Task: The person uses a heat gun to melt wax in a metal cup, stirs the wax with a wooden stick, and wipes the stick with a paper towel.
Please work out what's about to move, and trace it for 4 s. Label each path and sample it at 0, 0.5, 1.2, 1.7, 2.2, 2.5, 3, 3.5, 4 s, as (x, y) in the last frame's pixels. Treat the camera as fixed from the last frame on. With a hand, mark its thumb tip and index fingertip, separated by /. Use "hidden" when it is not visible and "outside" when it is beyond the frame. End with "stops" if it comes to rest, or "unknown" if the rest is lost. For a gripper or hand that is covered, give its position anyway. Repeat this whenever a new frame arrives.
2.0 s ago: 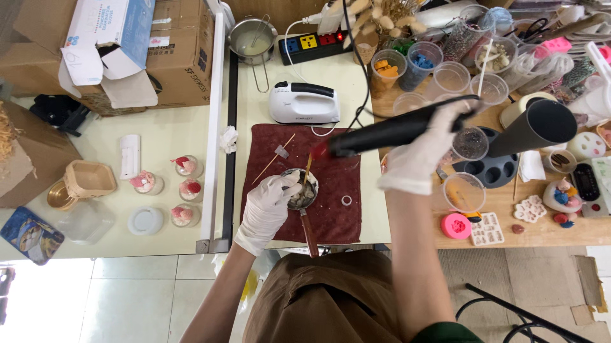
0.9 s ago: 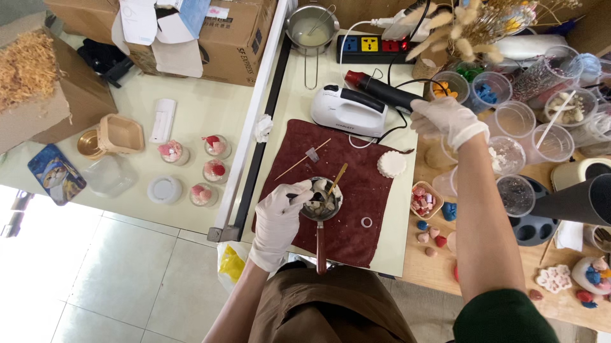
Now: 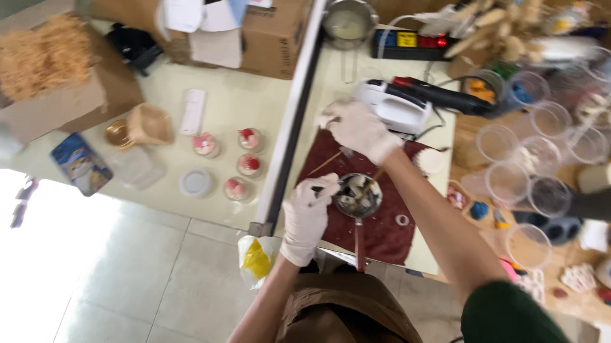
crumpled white paper towel: (326, 119) (389, 193) (378, 204) (427, 213) (418, 216) (390, 209) (388, 207) (402, 217) (415, 205)
thin black craft tool: (322, 189) (353, 185) (360, 189) (323, 160) (320, 168) (318, 173) stops
left hand: (331, 191)/(330, 186) (357, 179)/(355, 176) (371, 183)/(368, 180) (331, 162)/(318, 162) (348, 178)/(330, 178) (383, 198)/(403, 178) (369, 188)/(394, 178) (379, 193)/(391, 193) (408, 231)/(410, 199)
right hand: (330, 120)/(325, 117) (395, 202)/(385, 183) (383, 194)/(367, 184) (426, 201)/(409, 196) (423, 202)/(408, 199) (393, 202)/(397, 201) (381, 224)/(403, 198) (413, 230)/(411, 192) (422, 211)/(430, 194)

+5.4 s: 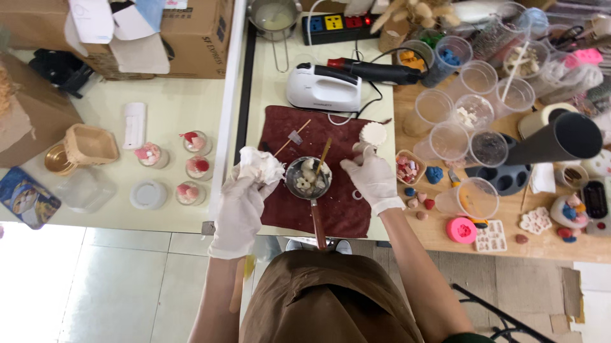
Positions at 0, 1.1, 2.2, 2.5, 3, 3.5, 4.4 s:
crumpled white paper towel: (259, 167) (282, 167) (319, 177) (324, 172) (317, 176) (324, 168) (323, 175)
left hand: (251, 172)/(257, 158) (254, 149)/(281, 142) (303, 157)/(321, 165) (304, 148)/(325, 168) (300, 154)/(322, 170) (315, 149)/(336, 156) (304, 144)/(322, 137)
right hand: (345, 162)/(357, 151) (283, 164)/(286, 165) (315, 185)/(316, 174) (340, 169)/(333, 156) (324, 178)/(330, 178) (325, 171)/(329, 172) (322, 177)/(322, 158)

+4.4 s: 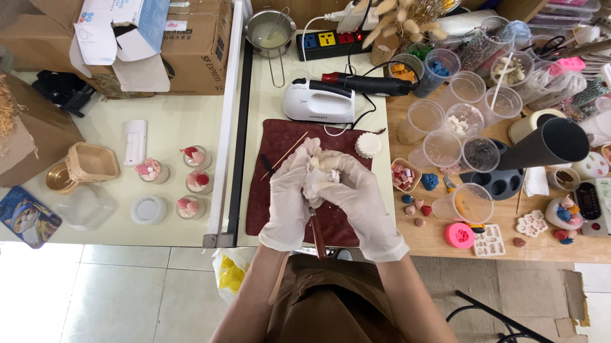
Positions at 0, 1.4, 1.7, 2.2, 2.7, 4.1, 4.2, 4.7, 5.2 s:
small metal saucepan with wooden handle: (309, 191) (307, 187) (307, 179) (273, 159) (247, 167) (258, 171) (263, 172) (252, 177) (232, 183)
gold stirring spoon: hidden (316, 171) (308, 169) (267, 158) (267, 158) (273, 166) (270, 173) (278, 166) (276, 175)
crumpled white paper towel: (319, 182) (278, 122) stops
left hand: (300, 152)/(317, 145) (297, 217)/(305, 216) (304, 212)/(314, 221) (263, 199)/(274, 212) (241, 206)/(252, 217) (251, 210)/(259, 223) (256, 211)/(264, 225) (247, 218)/(257, 232) (230, 224)/(240, 237)
right hand: (318, 183)/(318, 165) (317, 151)/(318, 154) (320, 165)/(313, 168) (333, 150)/(323, 133) (329, 205)/(329, 205) (289, 174)/(288, 172) (279, 165)/(266, 164) (301, 131)/(296, 126) (292, 145)/(295, 146)

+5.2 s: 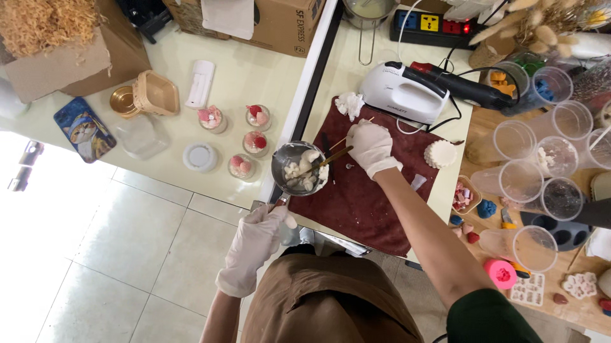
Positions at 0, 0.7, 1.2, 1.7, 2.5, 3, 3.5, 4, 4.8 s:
small metal saucepan with wooden handle: (300, 169) (373, 179) (383, 184) (379, 185) (373, 181) (377, 182) stops
gold stirring spoon: (325, 162) (389, 185) (402, 187) (390, 183) (392, 174) (385, 164) (391, 161) (391, 163) (412, 168)
left hand: (284, 209)/(290, 225) (347, 208)/(344, 222) (354, 204)/(354, 215) (356, 203)/(343, 179) (357, 202)/(354, 193) (356, 203)/(351, 192) (355, 207)/(353, 203) (361, 202)/(353, 202) (355, 205)/(354, 200)
right hand: (351, 136)/(353, 138) (409, 172)/(400, 161) (437, 199)/(436, 192) (408, 189)/(394, 181) (406, 154)/(404, 153) (390, 138)/(389, 137) (404, 133)/(401, 133) (389, 151)/(388, 148) (452, 167)/(438, 166)

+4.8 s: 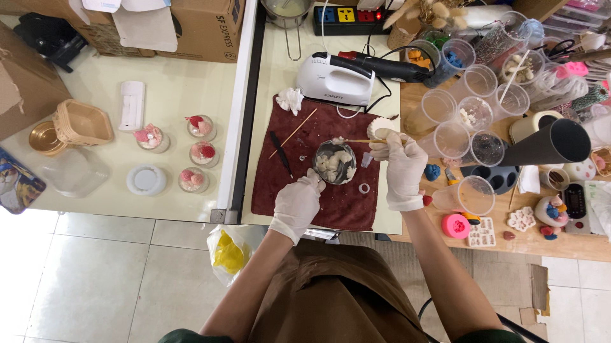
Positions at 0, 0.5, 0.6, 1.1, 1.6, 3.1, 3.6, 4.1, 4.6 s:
small metal saucepan with wooden handle: (334, 162) (334, 162) (334, 161) (335, 160) (336, 160) (329, 161) (328, 160) (314, 156) (319, 160)
gold stirring spoon: (358, 141) (353, 149) (347, 149) (355, 146) (355, 150) (356, 164) (349, 153) (348, 134) (348, 134)
left hand: (316, 188)/(314, 183) (317, 187)/(313, 181) (317, 186)/(313, 182) (321, 177)/(315, 179) (323, 176)/(317, 179) (320, 182)/(310, 182) (315, 182)/(311, 176) (301, 180)/(298, 173) (308, 182)/(302, 174)
right hand: (390, 133)/(380, 134) (367, 136)/(360, 133) (359, 143)/(352, 138) (378, 153)/(366, 143) (381, 164)/(368, 155) (376, 171)/(368, 163) (353, 150)/(346, 146) (350, 173)/(349, 164) (362, 158)/(363, 155)

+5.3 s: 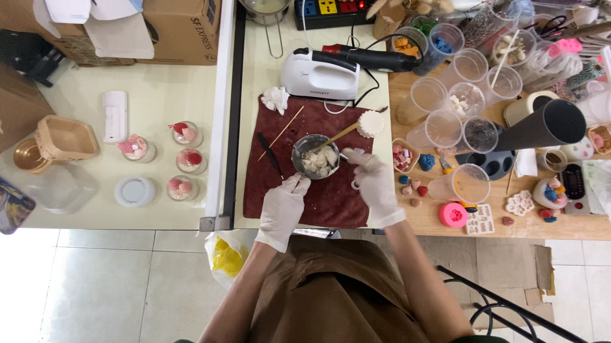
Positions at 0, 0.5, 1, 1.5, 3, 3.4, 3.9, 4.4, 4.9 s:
small metal saucepan with wooden handle: (315, 156) (319, 154) (319, 161) (322, 161) (325, 166) (328, 166) (329, 167) (327, 167) (324, 163)
gold stirring spoon: (338, 136) (338, 136) (327, 153) (330, 164) (349, 157) (357, 173) (354, 163) (347, 157) (348, 161)
left hand: (308, 183)/(303, 175) (305, 188)/(309, 177) (311, 185)/(302, 176) (320, 187)/(322, 196) (348, 185)/(357, 193) (351, 205)/(344, 213) (368, 201)/(369, 206) (366, 201)/(368, 205) (333, 206)/(335, 215)
right hand: (361, 173)/(347, 153) (365, 178)/(346, 144) (332, 151)/(328, 134) (355, 160)/(360, 157) (378, 158)/(371, 154) (380, 168)/(379, 170) (379, 144)/(374, 138) (368, 143)/(371, 149) (365, 165)/(369, 167)

